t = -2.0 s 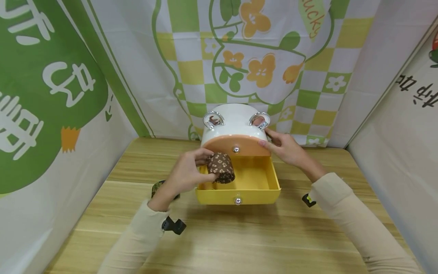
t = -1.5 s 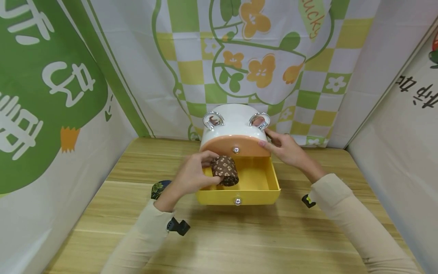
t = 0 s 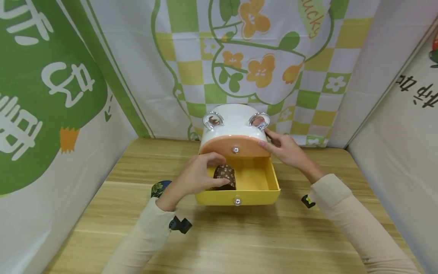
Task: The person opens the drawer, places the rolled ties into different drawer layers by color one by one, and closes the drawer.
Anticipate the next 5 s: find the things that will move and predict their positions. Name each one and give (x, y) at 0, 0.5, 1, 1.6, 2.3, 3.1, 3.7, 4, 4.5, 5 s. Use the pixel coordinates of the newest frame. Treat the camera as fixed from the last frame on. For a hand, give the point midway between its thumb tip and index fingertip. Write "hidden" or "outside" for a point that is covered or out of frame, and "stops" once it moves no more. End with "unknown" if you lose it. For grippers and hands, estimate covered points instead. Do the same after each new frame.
left hand: (221, 171) (219, 170) (221, 175) (224, 185) (225, 203) (227, 206) (232, 205) (232, 205) (232, 205) (231, 201)

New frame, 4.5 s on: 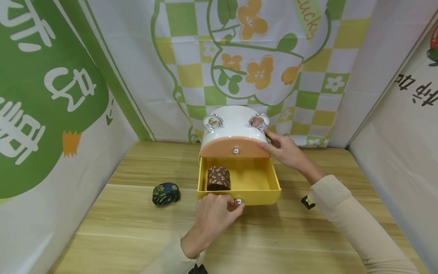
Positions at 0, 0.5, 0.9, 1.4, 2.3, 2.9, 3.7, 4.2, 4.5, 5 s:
yellow drawer: (239, 184) (237, 182) (236, 179) (236, 177) (235, 169) (235, 164) stops
left hand: (233, 205) (231, 201) (229, 199) (228, 196) (227, 180) (227, 173) (227, 180) stops

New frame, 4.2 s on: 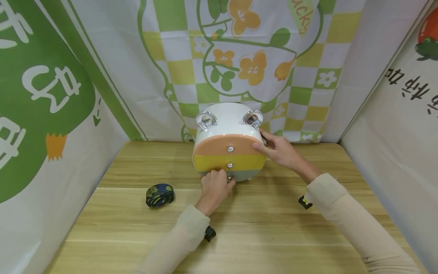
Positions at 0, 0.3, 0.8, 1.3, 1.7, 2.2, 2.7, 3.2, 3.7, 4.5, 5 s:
gray-green drawer: (232, 175) (232, 175) (232, 175) (232, 176) (232, 177) (231, 180) (231, 181) (231, 182) (231, 184) stops
left hand: (223, 181) (224, 181) (223, 181) (223, 182) (222, 184) (222, 189) (223, 192) (223, 196) (224, 199) (225, 203) (225, 204)

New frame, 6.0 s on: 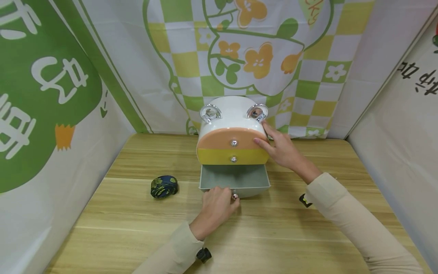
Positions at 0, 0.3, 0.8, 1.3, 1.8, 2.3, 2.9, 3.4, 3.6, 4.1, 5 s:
navy floral rolled tie: (164, 186) (164, 186) (164, 186) (164, 186) (164, 186) (164, 186) (164, 186) (163, 187) (160, 186) (161, 182) (189, 172)
left hand: (227, 201) (224, 202) (205, 198) (180, 186) (156, 184) (153, 186) (156, 186) (155, 186) (153, 185) (153, 181) (181, 171)

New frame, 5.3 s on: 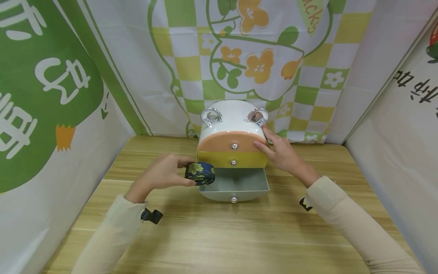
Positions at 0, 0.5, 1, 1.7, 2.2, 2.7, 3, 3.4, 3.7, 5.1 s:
navy floral rolled tie: (200, 174) (213, 175) (221, 178) (225, 180) stops
left hand: (192, 172) (204, 174) (212, 179) (217, 180) (219, 183) (220, 184) (221, 183) (221, 181) (222, 190) (227, 204)

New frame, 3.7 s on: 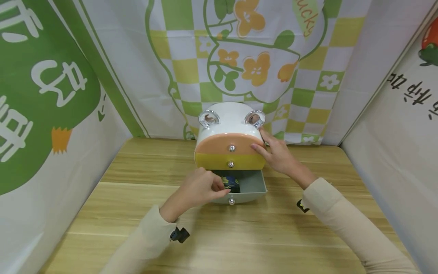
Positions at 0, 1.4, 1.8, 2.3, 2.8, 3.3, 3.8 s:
gray-green drawer: (232, 187) (232, 187) (231, 187) (231, 185) (230, 183) (230, 180) (230, 177)
left hand: (220, 192) (225, 206) (225, 205) (223, 201) (223, 196) (223, 192) (221, 186)

